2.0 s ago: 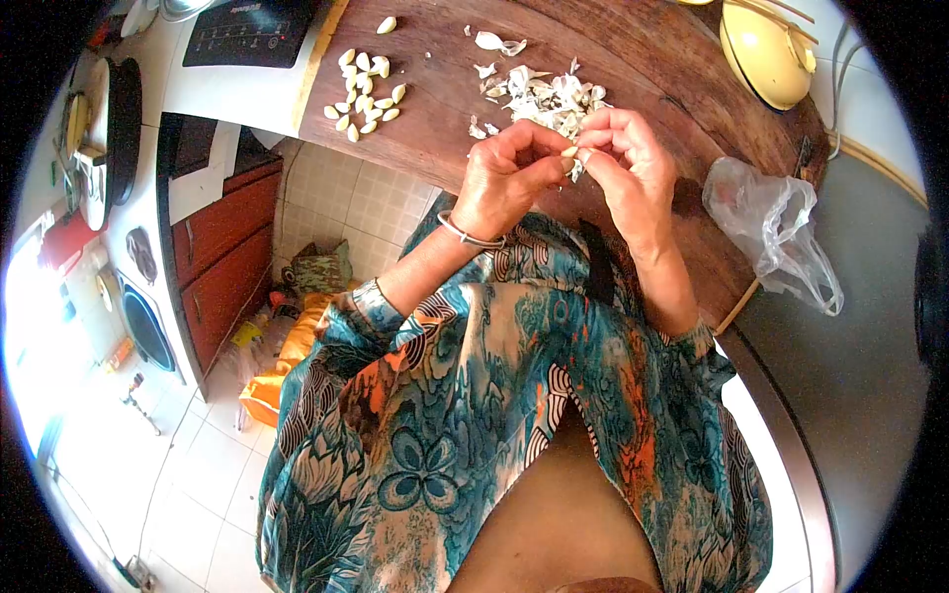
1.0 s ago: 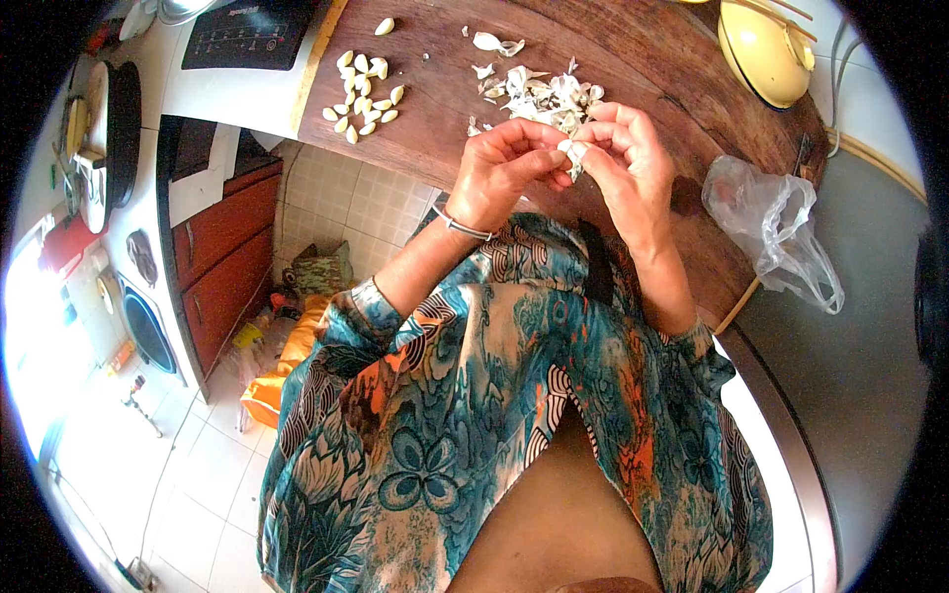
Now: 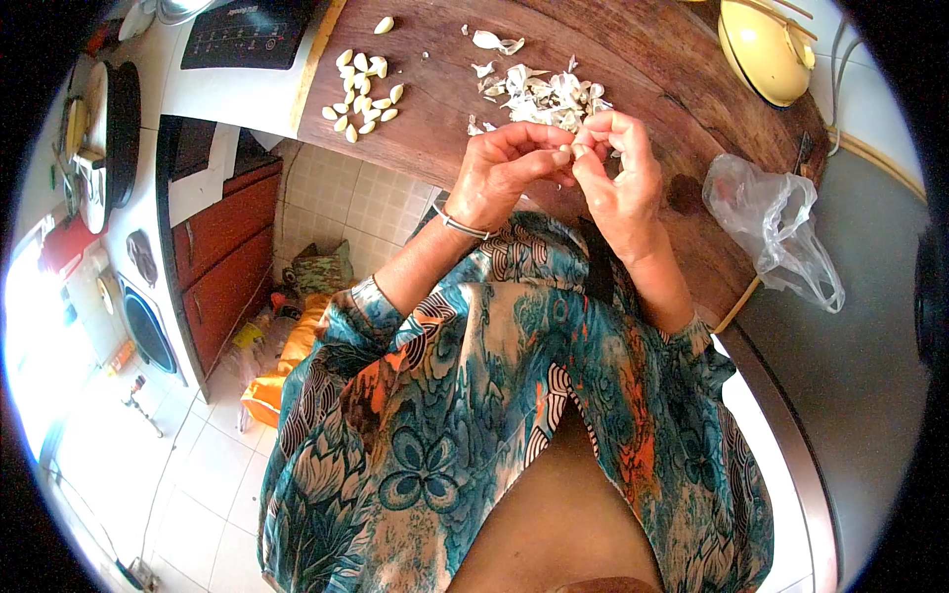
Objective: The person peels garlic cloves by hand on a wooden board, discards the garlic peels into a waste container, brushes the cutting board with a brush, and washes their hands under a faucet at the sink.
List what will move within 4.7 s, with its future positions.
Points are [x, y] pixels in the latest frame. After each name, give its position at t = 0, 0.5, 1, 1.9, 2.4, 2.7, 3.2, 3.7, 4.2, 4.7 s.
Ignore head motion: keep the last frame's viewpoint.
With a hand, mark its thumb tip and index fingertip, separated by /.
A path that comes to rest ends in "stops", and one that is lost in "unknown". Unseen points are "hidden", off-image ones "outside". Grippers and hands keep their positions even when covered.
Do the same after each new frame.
small garlic clove: [568, 150] [565, 148] [566, 147] [450, 106] hidden hidden hidden hidden hidden hidden
plump garlic clove: [486, 40] [486, 40] [486, 40] [486, 40] [475, 32] [481, 34] [581, 63] [572, 68] [584, 84] [563, 111]
left hand: [563, 150]/[569, 141] [555, 152]/[568, 137] [549, 142]/[565, 136] [440, 113]/[442, 103] [373, 80]/[368, 80] [469, 88]/[463, 72] [568, 103]/[565, 79] [551, 98]/[561, 88] [554, 108]/[559, 103] [559, 141]/[567, 127]
right hand: [579, 147]/[590, 123] [588, 143]/[599, 119] [594, 141]/[608, 122] [602, 133]/[605, 117] [503, 43]/[496, 24] [492, 44]/[488, 32] [579, 88]/[574, 83] [585, 106]/[579, 97] [587, 107]/[581, 85] [576, 138]/[571, 109]

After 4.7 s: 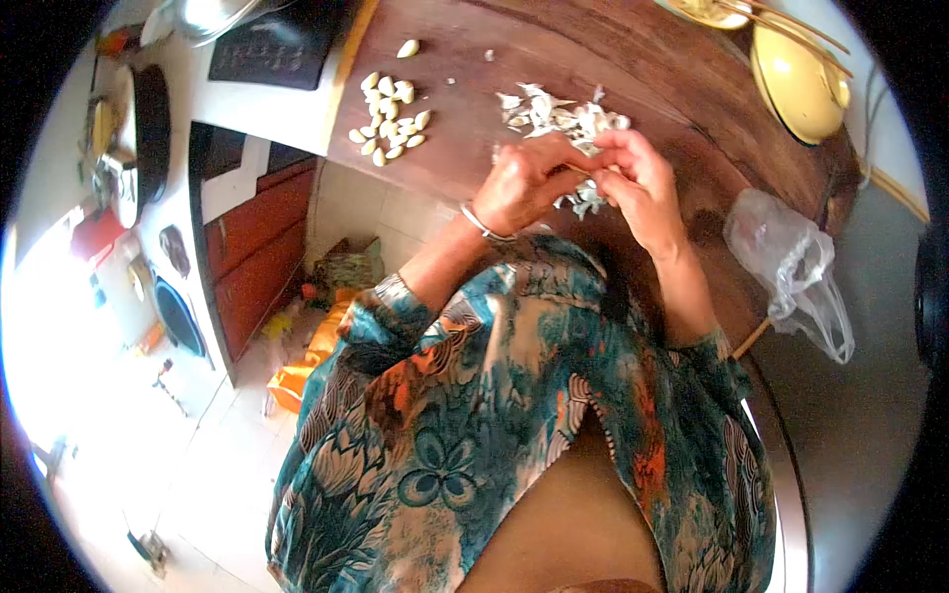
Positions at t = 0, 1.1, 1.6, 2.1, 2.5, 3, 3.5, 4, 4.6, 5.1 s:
plump garlic clove: [581, 169] [584, 170] [592, 159] [595, 170] [596, 155] [595, 158] [593, 160] [594, 165] [593, 150] [580, 160]
left hand: [581, 177]/[590, 164] [572, 168]/[580, 165] [574, 150]/[590, 148] [585, 165]/[589, 165] [580, 154]/[592, 153] [577, 155]/[581, 148] [580, 161]/[590, 151] [586, 165]/[589, 161] [577, 154]/[586, 146] [577, 169]/[582, 156]
right hand: [598, 173]/[594, 145] [600, 179]/[599, 151] [610, 165]/[613, 132] [606, 172]/[605, 135] [609, 164]/[611, 131] [612, 167]/[615, 129] [612, 166]/[611, 123] [604, 164]/[605, 138] [608, 153]/[606, 128] [594, 165]/[584, 134]

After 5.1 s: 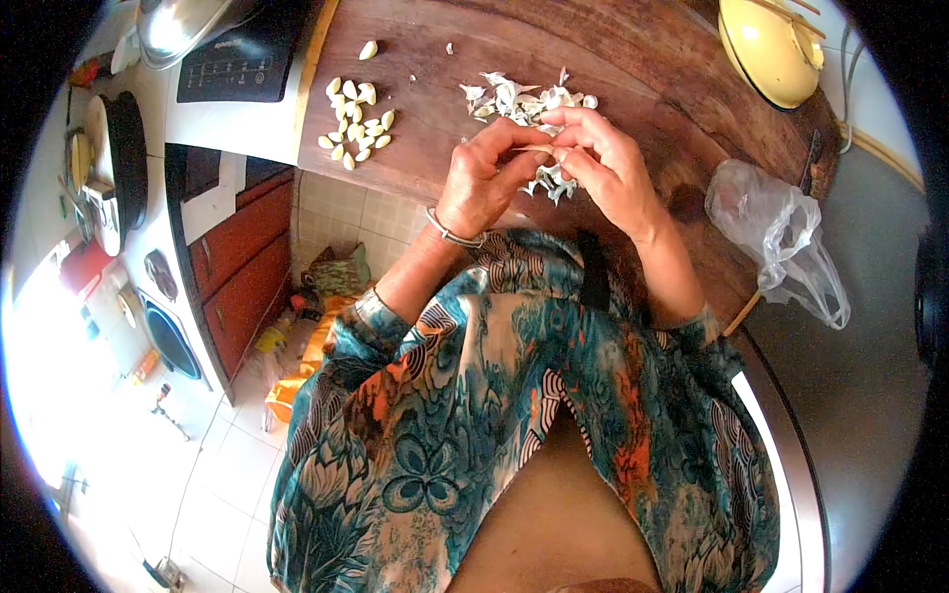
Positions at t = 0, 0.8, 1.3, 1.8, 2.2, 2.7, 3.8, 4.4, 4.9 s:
left hand: [543, 158]/[548, 145] [539, 154]/[552, 146] [543, 161]/[548, 158] [540, 149]/[549, 143] [542, 154]/[553, 143] [536, 151]/[543, 142] [549, 161]/[549, 147] [546, 156]/[550, 145] [519, 138]/[527, 123]
right hand: [560, 152]/[547, 122] [579, 153]/[577, 123] [564, 165]/[564, 137] [569, 164]/[567, 136] [572, 158]/[577, 139] [577, 155]/[582, 139] [572, 147]/[574, 132] [568, 151]/[573, 135] [579, 146]/[583, 121]

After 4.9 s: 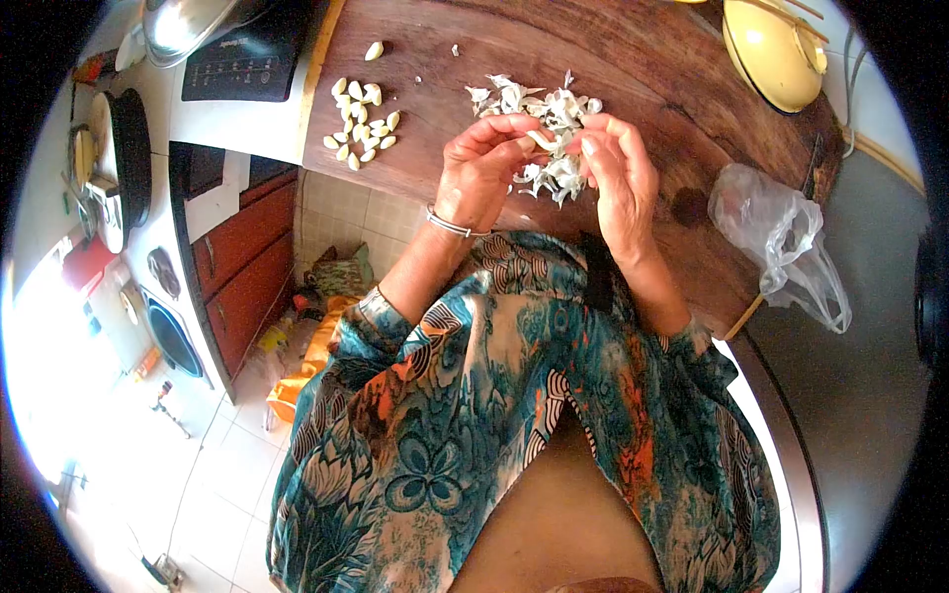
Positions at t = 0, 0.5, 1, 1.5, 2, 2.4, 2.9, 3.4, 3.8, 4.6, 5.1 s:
plump garlic clove: [543, 141] [548, 141] [547, 144] [553, 148] [549, 153] [545, 149] [461, 103] [419, 98] [388, 96] stops
slender garlic clove: [595, 153] [593, 154] [593, 157] [597, 157] [600, 158] [595, 153] [589, 145] [582, 138] [567, 132] [554, 150] [559, 184]
left hand: [523, 140]/[531, 125] [532, 141]/[539, 125] [530, 139]/[532, 126] [541, 147]/[556, 137] [545, 162]/[552, 141] [536, 151]/[548, 127] [458, 102]/[459, 93] [440, 109]/[440, 97] [561, 140]/[566, 127] [552, 161]/[559, 138] [557, 192]/[561, 182]
right hand: [583, 148]/[588, 123] [568, 152]/[575, 122] [568, 156]/[571, 128] [572, 154]/[578, 129] [575, 156]/[581, 136] [598, 144]/[603, 128] [574, 145]/[574, 140] [585, 136]/[579, 105] [577, 151]/[583, 100] [572, 156]/[563, 119] [571, 189]/[551, 154]

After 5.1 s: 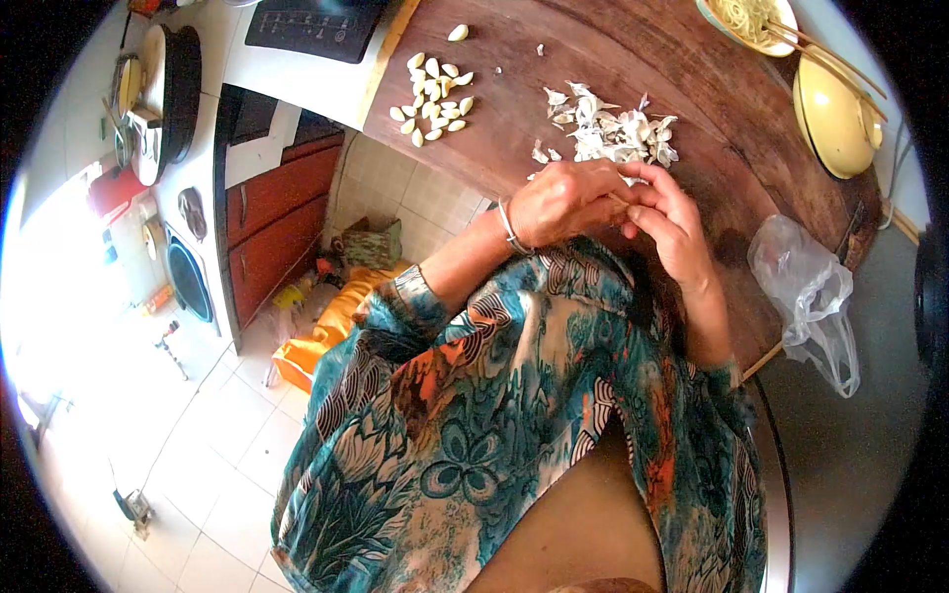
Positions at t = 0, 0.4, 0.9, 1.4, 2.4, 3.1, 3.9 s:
slender garlic clove: [623, 200] [620, 195] [617, 187] [626, 187] [625, 187] [619, 203] [624, 179]
left hand: [621, 209]/[626, 199] [627, 230]/[632, 220] [618, 196]/[623, 183] [628, 195]/[633, 187] [614, 179]/[619, 173] [610, 194]/[612, 189] [618, 187]/[624, 175]
right hand: [633, 208]/[619, 170] [638, 226]/[627, 192] [637, 197]/[652, 156] [640, 193]/[650, 168] [640, 193]/[647, 162] [635, 207]/[634, 175] [641, 189]/[649, 175]

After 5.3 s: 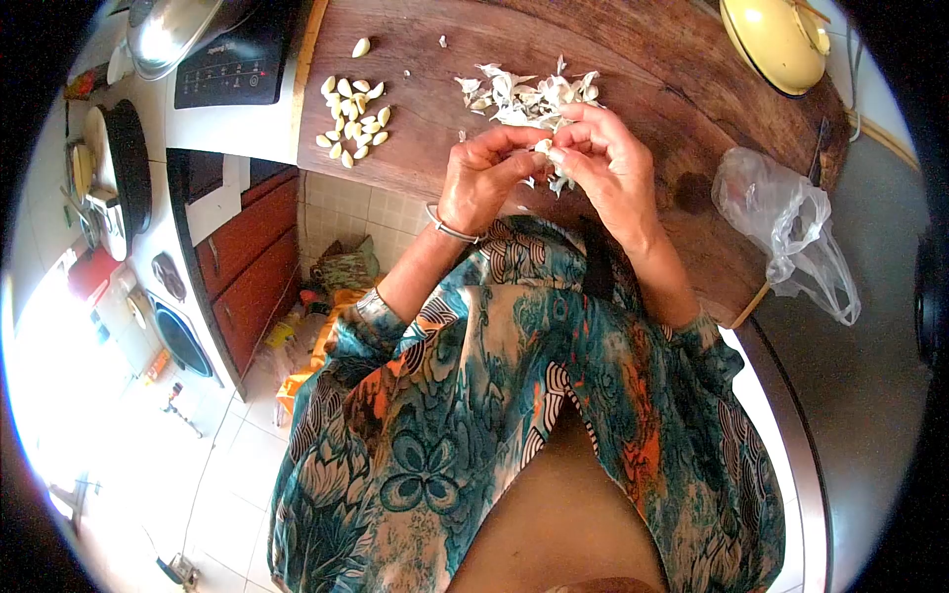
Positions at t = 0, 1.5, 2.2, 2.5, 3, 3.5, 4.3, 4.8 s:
left hand: [543, 155]/[549, 140] [530, 163]/[532, 160] [526, 157]/[535, 155] [533, 152]/[542, 150] [531, 144]/[539, 137] [549, 160]/[549, 141] [526, 146]/[529, 119] [541, 159]/[542, 140]
right hand: [559, 150]/[564, 118] [557, 167]/[551, 151] [558, 164]/[556, 138] [559, 156]/[561, 139] [558, 158]/[561, 126] [563, 151]/[569, 132] [578, 147]/[576, 129] [569, 154]/[562, 121]

